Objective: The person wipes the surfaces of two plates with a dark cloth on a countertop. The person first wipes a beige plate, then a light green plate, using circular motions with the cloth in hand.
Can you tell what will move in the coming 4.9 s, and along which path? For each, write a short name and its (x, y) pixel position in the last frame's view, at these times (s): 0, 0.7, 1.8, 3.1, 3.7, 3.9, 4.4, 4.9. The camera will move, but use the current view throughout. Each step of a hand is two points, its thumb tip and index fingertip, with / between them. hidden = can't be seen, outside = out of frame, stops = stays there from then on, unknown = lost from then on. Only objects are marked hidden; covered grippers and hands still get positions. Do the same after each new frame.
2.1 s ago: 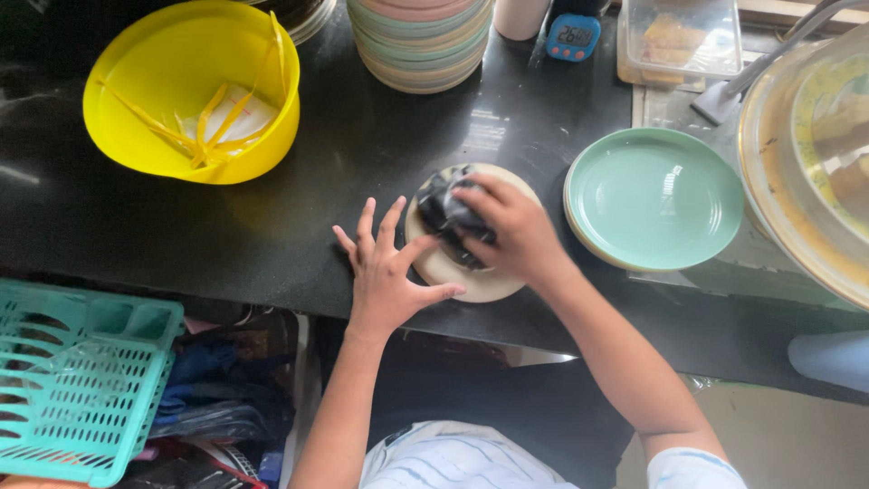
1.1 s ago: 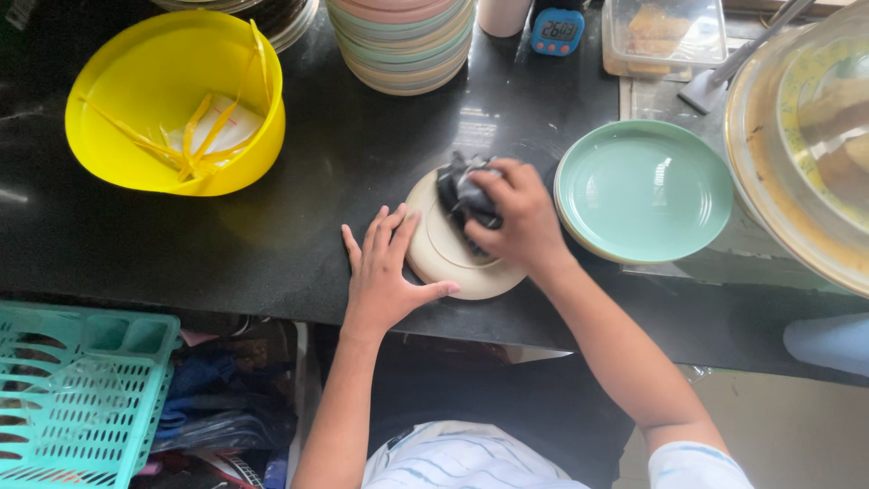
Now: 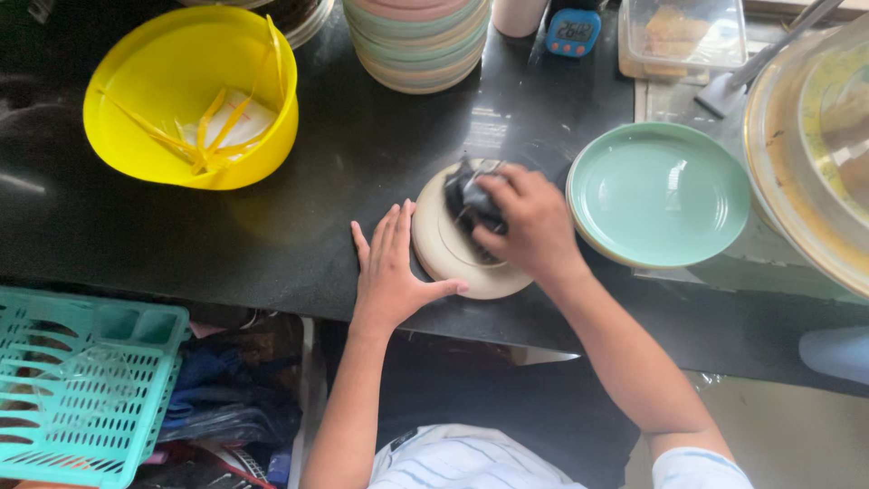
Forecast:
dark checked cloth: (474, 204) (441, 228) (472, 199) (472, 226) (456, 232) (446, 238) (332, 197) (461, 252)
beige plate: (477, 231) (483, 229) (477, 229) (486, 228) (486, 228) (497, 242) (494, 232) (489, 237)
left hand: (466, 293)/(405, 203) (466, 293)/(401, 202) (466, 292)/(399, 200) (479, 267)/(463, 204) (457, 259)/(424, 222) (447, 264)/(416, 235) (348, 234)/(316, 206) (463, 280)/(463, 212)
right hand: (481, 229)/(481, 184) (457, 250)/(453, 204) (478, 231)/(476, 182) (474, 239)/(487, 189) (529, 266)/(548, 233) (540, 257)/(551, 231) (508, 291)/(486, 273) (493, 302)/(507, 264)

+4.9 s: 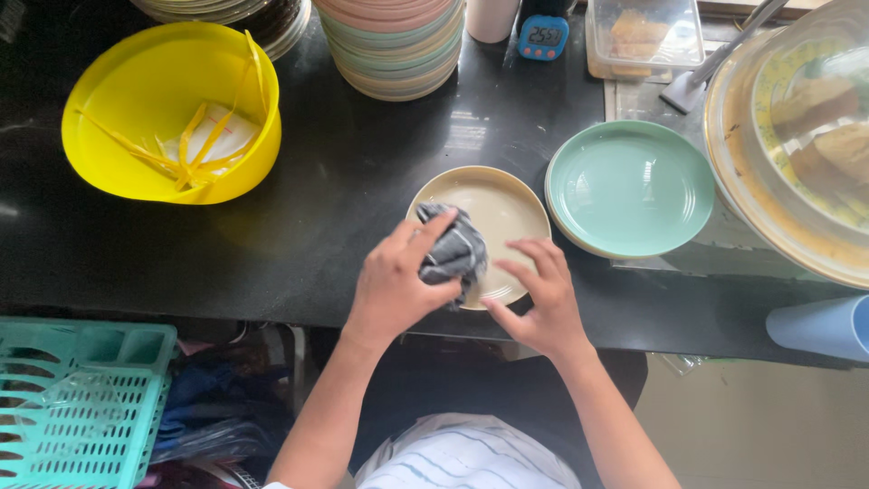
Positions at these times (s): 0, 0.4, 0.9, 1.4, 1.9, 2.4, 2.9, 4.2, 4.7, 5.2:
dark checked cloth: (451, 251) (414, 210) (513, 180) (419, 228) (416, 203) (457, 260) (413, 210) (425, 230) (422, 218) (427, 222)
beige plate: (478, 236) (478, 240) (479, 236) (476, 235) (471, 224) (474, 208) (461, 208) (459, 209) (474, 208) (476, 204)
left hand: (454, 279)/(452, 213) (422, 233)/(409, 183) (513, 196)/(523, 154) (424, 248)/(415, 202) (413, 228)/(410, 180) (464, 292)/(452, 240) (409, 231)/(400, 188) (428, 264)/(413, 218) (422, 246)/(403, 206) (424, 253)/(407, 210)
right hand: (484, 299)/(497, 262) (490, 293)/(551, 214) (488, 287)/(555, 212) (495, 280)/(544, 224) (465, 309)/(490, 254) (488, 285)/(490, 268) (494, 273)/(500, 264) (488, 279)/(493, 267) (483, 279)/(494, 271) (481, 277)/(493, 269)

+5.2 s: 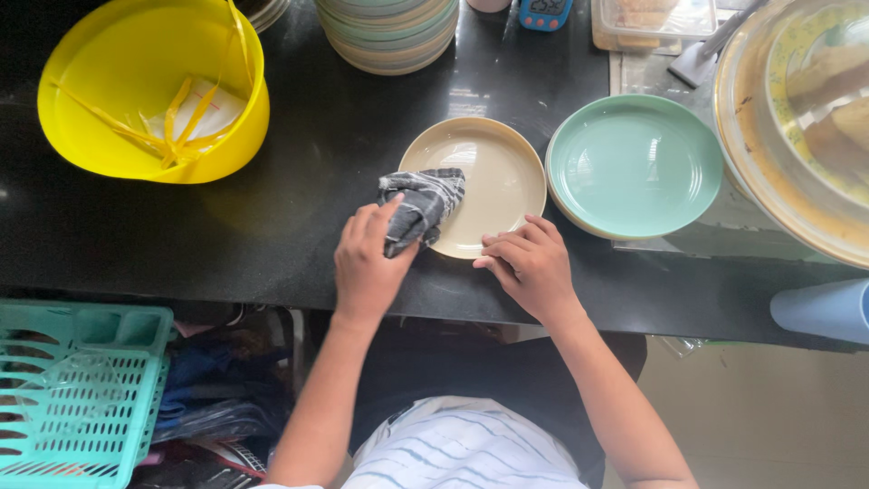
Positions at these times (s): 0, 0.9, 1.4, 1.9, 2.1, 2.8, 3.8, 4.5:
dark checked cloth: (421, 206) (347, 209) (347, 209) (347, 209) (347, 209) (347, 209) (384, 208) (400, 202)
beige plate: (471, 187) (489, 205) (582, 184) (633, 164) (643, 159) (649, 131) stops
left hand: (418, 239)/(399, 195) (398, 235)/(353, 193) (510, 197)/(506, 163) (565, 181)/(547, 145) (578, 177)/(544, 139) (442, 202)/(424, 158) (395, 237)/(376, 168) (413, 213)/(374, 165)
right hand: (476, 262)/(489, 254) (499, 295)/(506, 289) (573, 275)/(610, 234) (600, 233)/(621, 221) (607, 232)/(627, 220) (484, 230)/(487, 219) (389, 213)/(387, 159) (421, 204)/(422, 156)

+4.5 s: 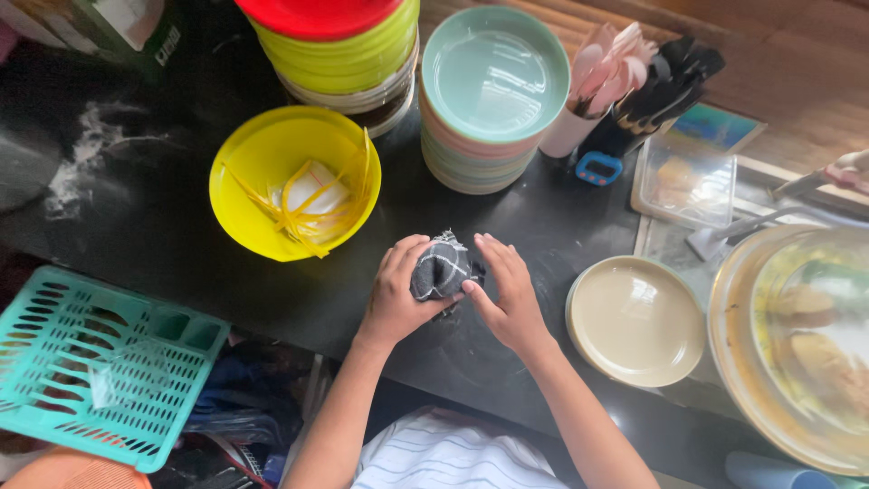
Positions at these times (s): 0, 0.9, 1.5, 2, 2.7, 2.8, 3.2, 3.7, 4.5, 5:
dark checked cloth: (443, 270) (466, 260) (468, 260) (481, 249) (493, 261) (502, 253) (500, 258) (521, 270) (501, 267) (521, 269)
light green plate: (494, 75) (494, 75) (515, 211) (542, 217) (529, 266) (526, 263) (519, 261) (506, 287) (499, 285) (492, 289)
left hand: (457, 292)/(432, 241) (485, 272)/(457, 237) (487, 274)/(457, 237) (503, 267)/(468, 225) (504, 285)/(497, 228) (515, 287)/(515, 229) (506, 291)/(511, 240) (513, 298)/(531, 255) (492, 304)/(511, 263) (506, 302)/(546, 264)
right hand: (466, 286)/(478, 240) (514, 267)/(513, 235) (519, 266)/(514, 260) (551, 286)/(542, 282) (552, 325)/(549, 324) (551, 324)/(552, 324) (535, 313)/(552, 287) (527, 338)/(566, 250) (520, 341)/(571, 257) (515, 343)/(569, 261)

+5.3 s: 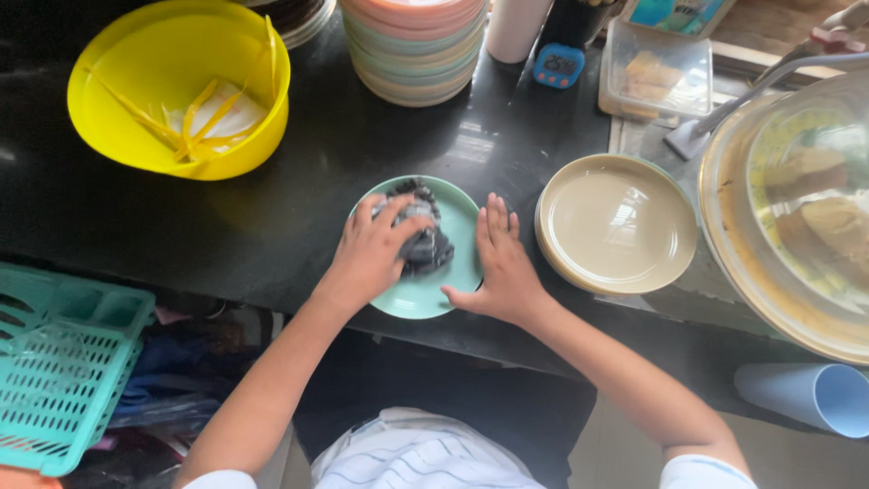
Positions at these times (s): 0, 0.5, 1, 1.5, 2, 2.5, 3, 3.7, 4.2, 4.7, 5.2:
dark checked cloth: (421, 231) (421, 222) (437, 221) (451, 229) (446, 237) (437, 255) (434, 261) (436, 233) (440, 226) (444, 229) (441, 254)
left hand: (398, 264)/(427, 225) (420, 258)/(426, 211) (429, 261)/(449, 220) (442, 264)/(466, 230) (443, 278)/(457, 232) (429, 285)/(447, 242) (421, 285)/(447, 242) (426, 261)/(443, 218) (423, 249)/(443, 211) (425, 260)/(447, 224) (417, 280)/(446, 246)
right hand: (445, 292)/(484, 208) (441, 297)/(466, 213) (438, 301)/(478, 207) (441, 308)/(482, 205) (442, 307)/(484, 204) (442, 308)/(484, 203) (441, 309)/(484, 202) (442, 310)/(484, 204) (442, 309)/(483, 203) (442, 303)/(484, 203) (442, 301)/(484, 204)

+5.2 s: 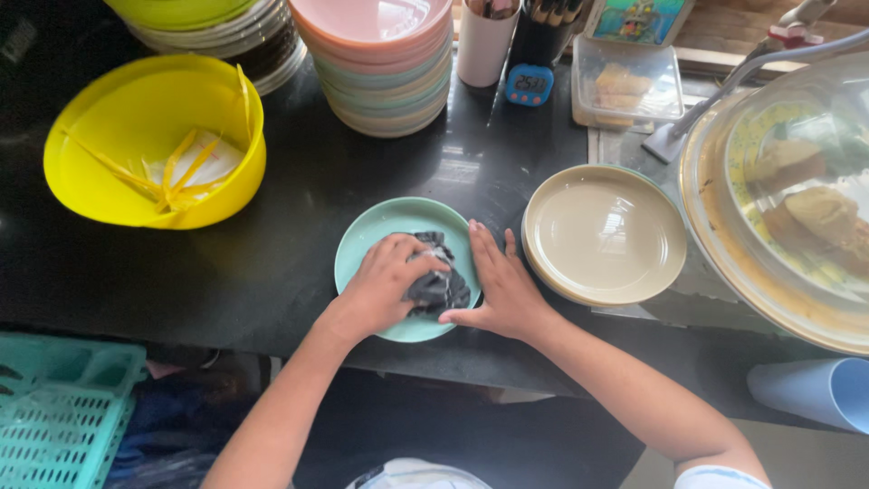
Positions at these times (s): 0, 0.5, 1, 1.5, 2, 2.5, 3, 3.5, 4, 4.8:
dark checked cloth: (434, 276) (430, 281) (417, 280) (415, 265) (416, 248) (420, 245) (428, 245) (435, 247) (436, 248) (427, 267)
left hand: (412, 303)/(439, 267) (409, 306)/(436, 267) (402, 302)/(427, 269) (396, 290)/(416, 253) (396, 271)/(416, 234) (393, 261)/(420, 229) (401, 260)/(431, 230) (408, 265)/(439, 231) (409, 269)/(440, 236) (406, 294)/(431, 258)

